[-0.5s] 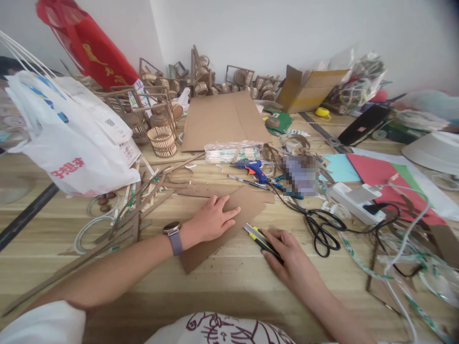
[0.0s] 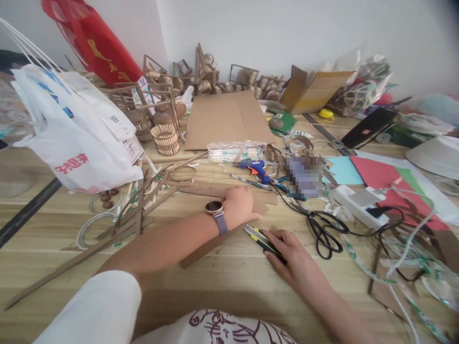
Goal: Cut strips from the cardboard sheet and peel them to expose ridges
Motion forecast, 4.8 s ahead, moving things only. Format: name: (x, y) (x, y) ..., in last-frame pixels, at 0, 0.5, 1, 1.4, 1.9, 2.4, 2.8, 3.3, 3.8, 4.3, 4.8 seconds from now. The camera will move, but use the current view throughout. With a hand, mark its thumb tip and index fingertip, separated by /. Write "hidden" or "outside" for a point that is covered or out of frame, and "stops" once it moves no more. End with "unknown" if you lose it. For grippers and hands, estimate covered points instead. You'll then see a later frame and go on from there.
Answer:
yellow and black utility knife: (267, 246) (263, 252) (238, 278) (238, 277) (235, 282) (227, 285) (213, 291) (247, 284) (262, 283) stops
small rectangular cardboard sheet: (224, 235) (221, 239) (221, 241) (223, 239) (223, 238) (223, 237) (223, 234) (234, 200) (219, 201) (206, 213) (205, 210)
narrow corrugated cardboard strip: hidden hidden hidden hidden hidden hidden hidden (226, 237) (224, 239) (283, 206) (242, 191)
left hand: (261, 219)/(245, 197) (264, 219)/(252, 198) (265, 219)/(251, 198) (259, 234)/(246, 202) (251, 229)/(252, 202) (250, 228)/(252, 202) (251, 228)/(253, 202) (242, 220)/(250, 187) (228, 220)/(241, 190) (225, 239)/(235, 210) (245, 230)/(244, 241)
right hand: (269, 249)/(259, 232) (266, 256)/(256, 236) (248, 284)/(231, 259) (245, 285)/(229, 261) (243, 287)/(227, 265) (238, 291)/(221, 271) (224, 297)/(208, 278) (258, 293)/(239, 272) (253, 231)/(242, 224) (292, 227)/(288, 224) (250, 256)/(248, 240)

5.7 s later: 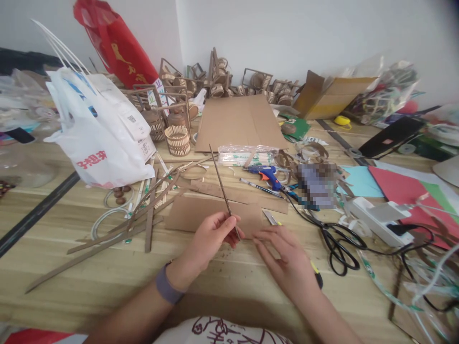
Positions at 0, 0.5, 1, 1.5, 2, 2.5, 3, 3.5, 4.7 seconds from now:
narrow corrugated cardboard strip: (224, 194) (216, 190) (218, 185) (218, 184) (220, 190) (231, 198) (249, 206) (255, 202) (246, 204)
left hand: (242, 216)/(240, 223) (233, 215)/(233, 222) (234, 221)/(235, 224) (235, 223)/(235, 224) (234, 221)/(236, 223) (239, 229)/(243, 223) (241, 239)/(242, 248) (234, 242)/(237, 249) (231, 239)/(236, 247)
right hand: (259, 239)/(252, 237) (242, 237)/(237, 241) (242, 238)/(237, 245) (241, 240)/(237, 246) (240, 239)/(236, 246) (246, 235)/(243, 242) (246, 237)/(244, 242) (243, 238)/(241, 244) (246, 240)/(243, 245)

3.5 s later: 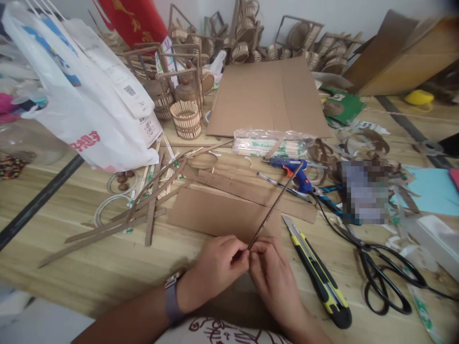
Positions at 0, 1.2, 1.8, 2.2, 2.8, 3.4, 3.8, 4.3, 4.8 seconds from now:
narrow corrugated cardboard strip: (273, 206) (262, 208) (254, 208) (255, 208) (255, 205) (250, 206) (249, 207) (250, 210) (240, 209)
left hand: (242, 251)/(244, 260) (238, 251)/(243, 261) (241, 250)/(245, 259) (250, 252)/(243, 259) (246, 254)/(242, 271) (245, 248)/(241, 266) (241, 253)/(246, 268) (252, 262)/(251, 271) (250, 256)/(246, 268)
right hand: (253, 250)/(250, 256) (257, 256)/(252, 263) (258, 256)/(251, 253) (261, 254)/(253, 252) (259, 254)/(251, 255) (247, 261)/(246, 243) (256, 255)/(249, 250) (263, 255)/(258, 258) (260, 253)/(254, 256)

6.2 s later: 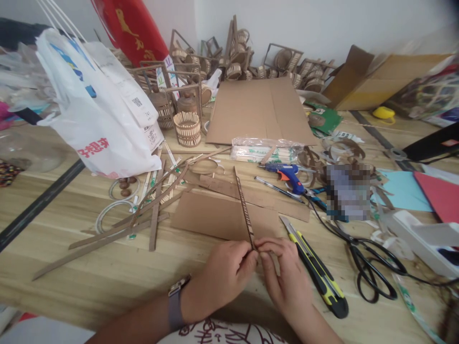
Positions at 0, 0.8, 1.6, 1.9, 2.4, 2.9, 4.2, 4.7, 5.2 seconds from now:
narrow corrugated cardboard strip: (245, 209) (275, 204) (251, 211) (255, 206) (264, 206) (261, 215) (262, 217) (262, 215) (258, 221)
left hand: (252, 253)/(247, 270) (254, 248)/(252, 265) (257, 255)/(257, 270) (256, 250)/(258, 263) (252, 252)/(255, 266) (258, 254)/(259, 269) (264, 258)/(264, 275) (261, 249)/(256, 267) (262, 257)/(262, 273)
right hand: (263, 251)/(259, 253) (260, 251)/(258, 248) (271, 249)/(267, 251) (265, 253)/(260, 254) (259, 262)/(249, 259) (268, 247)/(264, 248) (276, 246)/(270, 249) (261, 253)/(258, 250) (275, 247)/(270, 250)

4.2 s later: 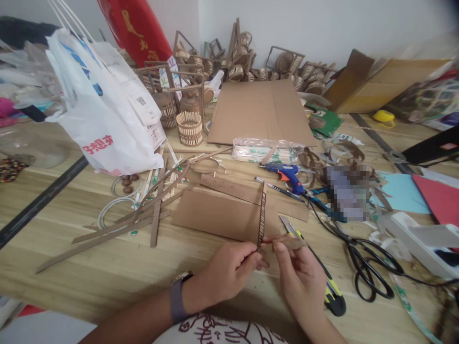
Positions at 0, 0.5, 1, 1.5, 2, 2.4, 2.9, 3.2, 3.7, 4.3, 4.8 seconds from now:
narrow corrugated cardboard strip: (263, 215) (262, 213) (258, 219) (261, 213) (261, 220) (266, 212) (262, 221) (261, 213) (260, 220) (259, 224) (261, 216)
left hand: (264, 255)/(263, 272) (261, 246)/(255, 264) (262, 253)/(262, 270) (260, 245)/(257, 261) (264, 251)/(261, 271) (259, 244)/(257, 262) (261, 252)/(260, 269) (257, 245)/(258, 255) (261, 251)/(259, 266) (260, 253)/(258, 269) (258, 245)/(259, 258)
right hand: (276, 244)/(269, 246) (261, 250)/(258, 247) (274, 244)/(269, 247) (260, 250)/(256, 246) (275, 244)/(270, 246) (260, 249)/(258, 245) (274, 247)/(270, 247) (258, 251)/(258, 247) (274, 244)/(269, 242) (271, 246)/(267, 246) (260, 252)/(258, 245)

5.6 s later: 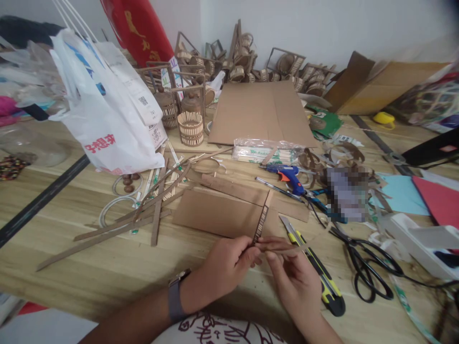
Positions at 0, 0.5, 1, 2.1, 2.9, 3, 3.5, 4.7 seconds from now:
narrow corrugated cardboard strip: (263, 219) (261, 224) (261, 217) (260, 227) (257, 223) (265, 224) (262, 225) (261, 232)
right hand: (267, 251)/(263, 252) (275, 245)/(270, 245) (263, 252)/(260, 249) (274, 247)/(269, 245) (262, 251)/(259, 249) (265, 251)/(261, 248) stops

